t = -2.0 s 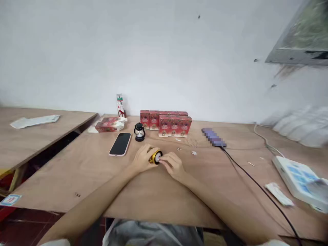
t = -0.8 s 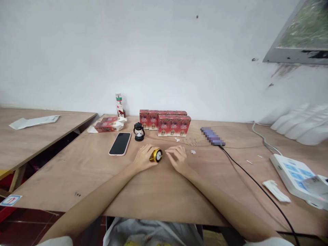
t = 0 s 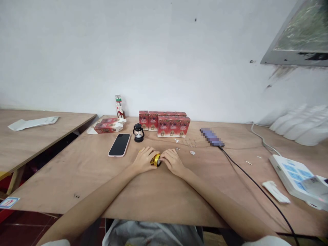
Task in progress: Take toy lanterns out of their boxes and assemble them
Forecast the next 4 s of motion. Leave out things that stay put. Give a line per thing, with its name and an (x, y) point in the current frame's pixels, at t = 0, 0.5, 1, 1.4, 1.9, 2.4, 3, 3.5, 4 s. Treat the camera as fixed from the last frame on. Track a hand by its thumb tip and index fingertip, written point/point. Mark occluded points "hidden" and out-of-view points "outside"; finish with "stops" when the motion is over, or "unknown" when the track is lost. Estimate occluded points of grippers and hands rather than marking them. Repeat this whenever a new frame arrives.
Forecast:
gold toy lantern: (155, 160) (155, 156) (155, 156) (155, 160) (155, 159) (155, 158) (155, 157) (155, 154) (152, 149)
small white battery cover: (159, 161) (183, 147) (186, 149) (190, 151) stops
left hand: (155, 165)/(159, 154) (155, 162)/(158, 151) (155, 162)/(159, 152) (157, 165)/(160, 155) (157, 164)/(160, 154) (157, 163)/(160, 153) (158, 162)/(160, 152) (158, 159)/(159, 150) (154, 153)/(154, 145)
right hand: (161, 158)/(161, 160) (185, 146)/(184, 149) (173, 148)/(172, 150) (159, 160)/(159, 162) (161, 160)/(160, 162) (162, 159)/(159, 161) (160, 160)/(158, 161) (163, 159)/(157, 156) (158, 157)/(159, 156)

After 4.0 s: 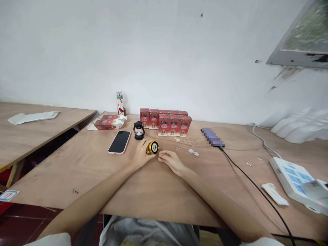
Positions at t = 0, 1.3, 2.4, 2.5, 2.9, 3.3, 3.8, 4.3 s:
gold toy lantern: (152, 148) (147, 145) (150, 130) stops
left hand: (154, 152)/(154, 143) (149, 148)/(157, 145) (163, 138)/(167, 132) (163, 145)/(167, 141) (206, 224)/(210, 211) (217, 238)/(223, 226) (183, 158)/(181, 143) (169, 181)/(174, 165)
right hand: (158, 155)/(159, 155) (186, 140)/(185, 142) (172, 147)/(171, 141) (176, 146)/(175, 141) (181, 143)/(179, 140) (184, 142)/(183, 138) (199, 138)/(198, 134) (164, 127)/(164, 122)

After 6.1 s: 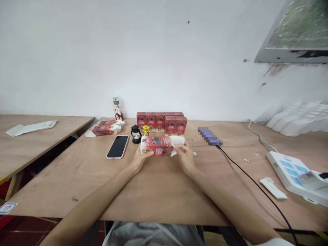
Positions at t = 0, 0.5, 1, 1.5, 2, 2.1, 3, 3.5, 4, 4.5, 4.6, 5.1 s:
red toy lantern: hidden (177, 150) (179, 147) (179, 147) (179, 147) (179, 147) (164, 156) (151, 152) (154, 155) (158, 159) (158, 159) (150, 151)
red lantern box: (157, 146) (156, 151) (155, 157) (155, 155) (147, 151) (133, 141) (99, 137) stops
thin wire lantern handle: hidden hidden hidden hidden hidden hidden hidden (169, 151) (166, 150) (169, 154) (169, 154) (191, 143)
right hand: (175, 146)/(174, 148) (183, 140)/(182, 142) (163, 161)/(164, 155) (167, 164)/(163, 158) (168, 165)/(172, 151) (171, 163)/(174, 153) (163, 160)/(167, 152) (172, 150)/(172, 154) (169, 152)/(170, 154) (166, 155)/(168, 157) (167, 154)/(170, 157) (194, 139)/(193, 142)

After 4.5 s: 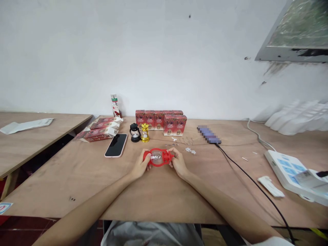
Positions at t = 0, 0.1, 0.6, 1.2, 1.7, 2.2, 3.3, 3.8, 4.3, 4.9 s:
red toy lantern: (157, 158) (157, 158) (150, 150) (150, 149) (149, 149) (148, 158) (152, 158) stops
thin wire lantern handle: (169, 153) (169, 153) (190, 141) (192, 142) hidden hidden hidden hidden hidden hidden
left hand: (152, 153)/(151, 155) (151, 153)/(150, 155) (145, 146)/(143, 150) (144, 145)/(142, 150) (144, 145)/(143, 149) (153, 160)/(150, 149) (153, 163)/(154, 150) (152, 163)/(150, 151) stops
right hand: (165, 154)/(168, 155) (167, 153)/(169, 155) (194, 137)/(193, 141) (195, 142)/(195, 143) (196, 143)/(196, 144) (171, 152)/(171, 148) (174, 138)/(174, 140) (179, 142)/(177, 142) (176, 145)/(173, 143) (166, 146)/(164, 147)

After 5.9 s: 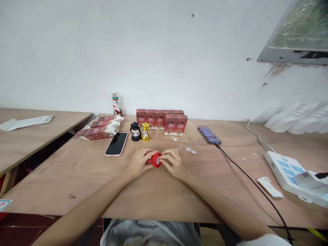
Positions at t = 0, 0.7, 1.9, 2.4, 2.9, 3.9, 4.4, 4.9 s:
red toy lantern: (155, 160) (151, 153) (153, 160) (153, 160) (153, 159) (155, 157) (151, 153) (147, 150)
small white battery cover: (158, 160) (173, 145) (188, 149) stops
left hand: (156, 164)/(158, 153) (152, 158)/(153, 147) (155, 164)/(156, 153) (156, 164)/(157, 153) (156, 164)/(157, 153) (157, 162)/(157, 151) (151, 155)/(153, 146) (146, 151)/(157, 150)
right hand: (161, 160)/(158, 160) (176, 143)/(175, 147) (159, 162)/(157, 164) (159, 161)/(156, 164) (159, 161)/(156, 162) (161, 159)/(158, 161) (155, 160)/(155, 161) (163, 154)/(163, 155)

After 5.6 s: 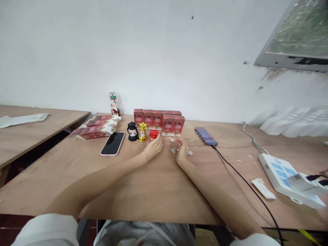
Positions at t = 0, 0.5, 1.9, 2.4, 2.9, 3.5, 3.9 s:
red lantern box: (168, 125) (168, 124) (153, 151) (154, 151) (155, 151) (159, 149) (157, 149)
left hand: (157, 147)/(163, 144) (164, 134)/(168, 121) (142, 146)/(136, 142) (142, 147)/(138, 143) (142, 149)/(140, 142) (134, 150)/(139, 151) (141, 151)/(146, 152)
right hand: (182, 142)/(178, 141) (179, 140)/(174, 141) (163, 149)/(163, 143) (164, 147)/(161, 146) (165, 147)/(165, 145) (171, 143)/(166, 144) (170, 143)/(167, 143)

